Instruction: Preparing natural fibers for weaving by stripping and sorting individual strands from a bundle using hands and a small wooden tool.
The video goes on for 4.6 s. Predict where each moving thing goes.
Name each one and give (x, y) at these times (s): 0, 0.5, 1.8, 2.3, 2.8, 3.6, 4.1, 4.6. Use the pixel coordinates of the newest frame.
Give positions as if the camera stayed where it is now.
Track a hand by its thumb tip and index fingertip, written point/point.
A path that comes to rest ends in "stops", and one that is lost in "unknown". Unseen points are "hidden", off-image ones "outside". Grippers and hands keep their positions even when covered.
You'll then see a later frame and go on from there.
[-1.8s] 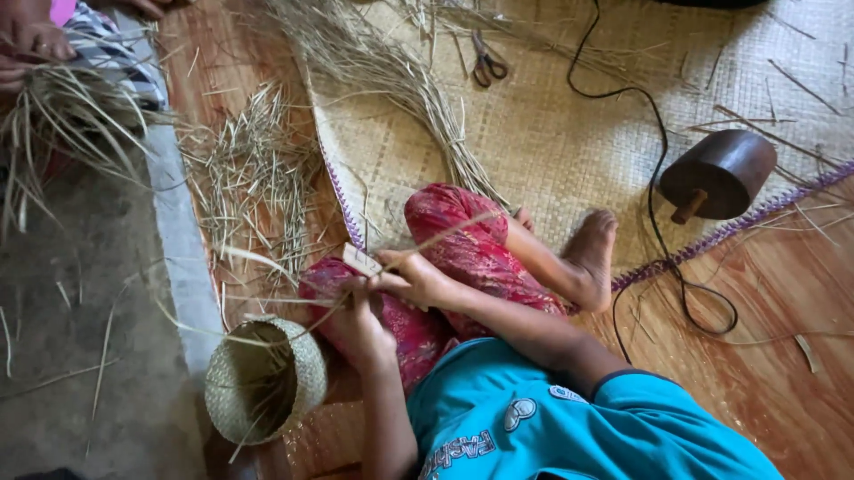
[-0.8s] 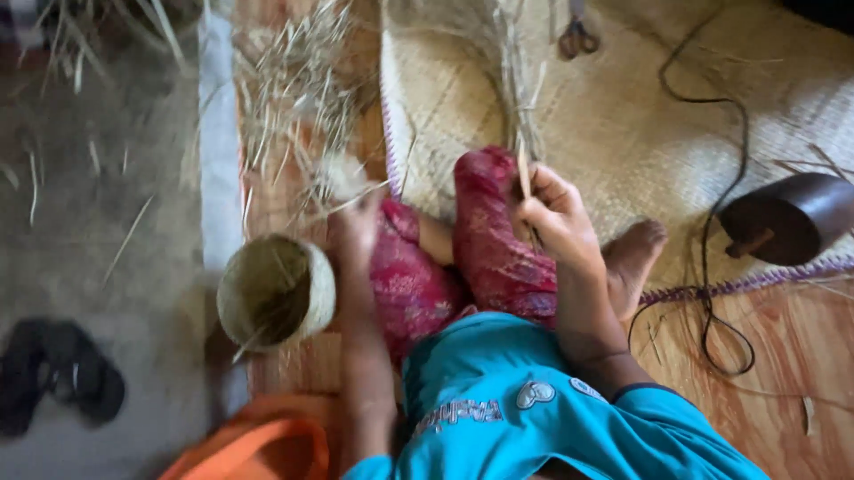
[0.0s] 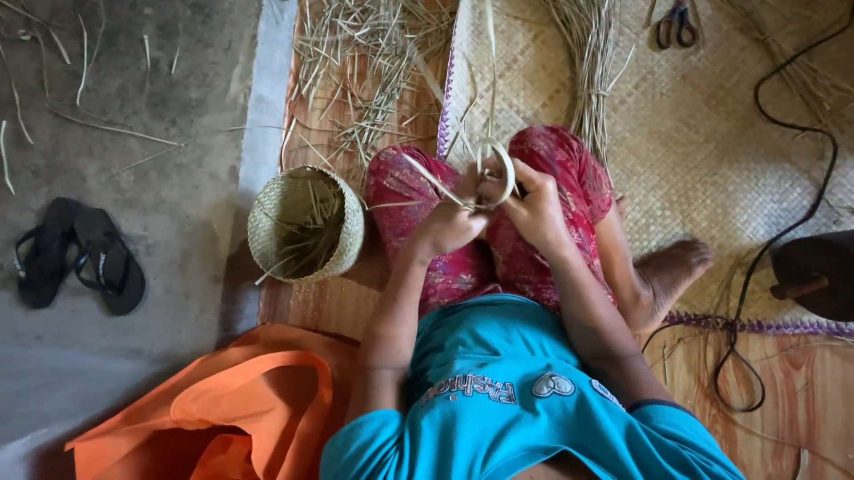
small flat wooden scraper: (508, 180) (518, 168) (534, 138) (515, 149) (566, 148) (555, 156) (514, 153) (537, 151)
few thin fiber strands: (478, 195) (489, 179) (476, 153) (497, 170) (460, 156) (499, 165) (492, 178) (501, 168)
left hand: (487, 217)/(497, 171) (477, 218)/(496, 170) (470, 152)/(469, 150) (477, 163)/(482, 158) (392, 158)/(393, 150) (462, 166)/(459, 169) (451, 152)/(455, 133) (489, 171)/(486, 171)
right hand: (480, 186)/(484, 168) (487, 185)/(497, 174) (531, 162)/(543, 149) (522, 163)/(525, 188) (569, 155)/(562, 178) (563, 153)/(552, 186) (524, 164)/(522, 186) (546, 155)/(540, 188)

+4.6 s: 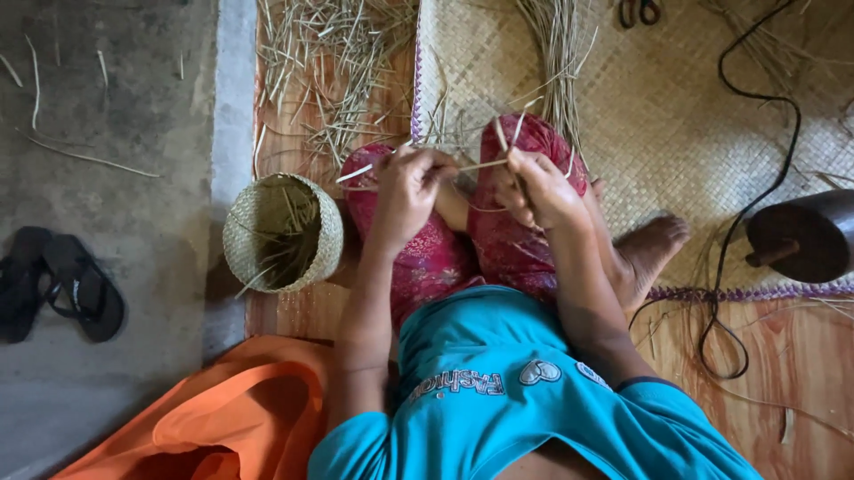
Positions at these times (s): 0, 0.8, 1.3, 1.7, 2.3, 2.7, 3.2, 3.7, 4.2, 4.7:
small flat wooden scraper: (504, 147) (480, 152) (525, 144) (511, 141) (497, 151) (539, 141) (476, 160) (525, 155) (528, 170) hidden
few thin fiber strands: (470, 167) (460, 164) (463, 168) (451, 156) (471, 170) (467, 162) (468, 176) (464, 172) (472, 183) (431, 165)
left hand: (458, 171)/(454, 170) (481, 182)/(474, 176) (444, 170)/(442, 172) (415, 159)/(421, 152) (465, 177)/(465, 176) (417, 166)/(415, 171) (483, 184)/(477, 186) (414, 169)/(414, 175) (465, 192)/(474, 193) (393, 159)/(388, 154)
right hand: (513, 150)/(511, 183) (487, 166)/(491, 191) (535, 146)/(530, 180) (516, 154)/(517, 182) (504, 161)/(508, 194) (550, 137)/(542, 173) (484, 171)/(491, 196) (531, 164)/(529, 191) (502, 202)/(494, 165) (783, 161)/(783, 142)

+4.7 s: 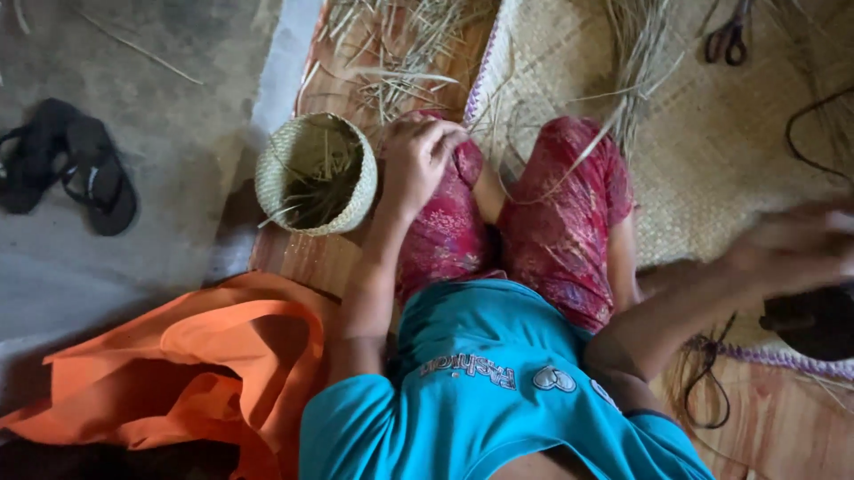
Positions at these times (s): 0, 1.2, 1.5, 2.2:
small flat wooden scraper: hidden (592, 173) (620, 189) hidden
few thin fiber strands: (500, 153) (554, 148) (553, 155) (531, 155)
left hand: (465, 137)/(461, 131) (564, 169)/(556, 161) (526, 147)/(521, 145) (488, 168)/(494, 161)
right hand: outside (558, 171)/(565, 159) (618, 173)/(614, 172) (774, 207)/outside

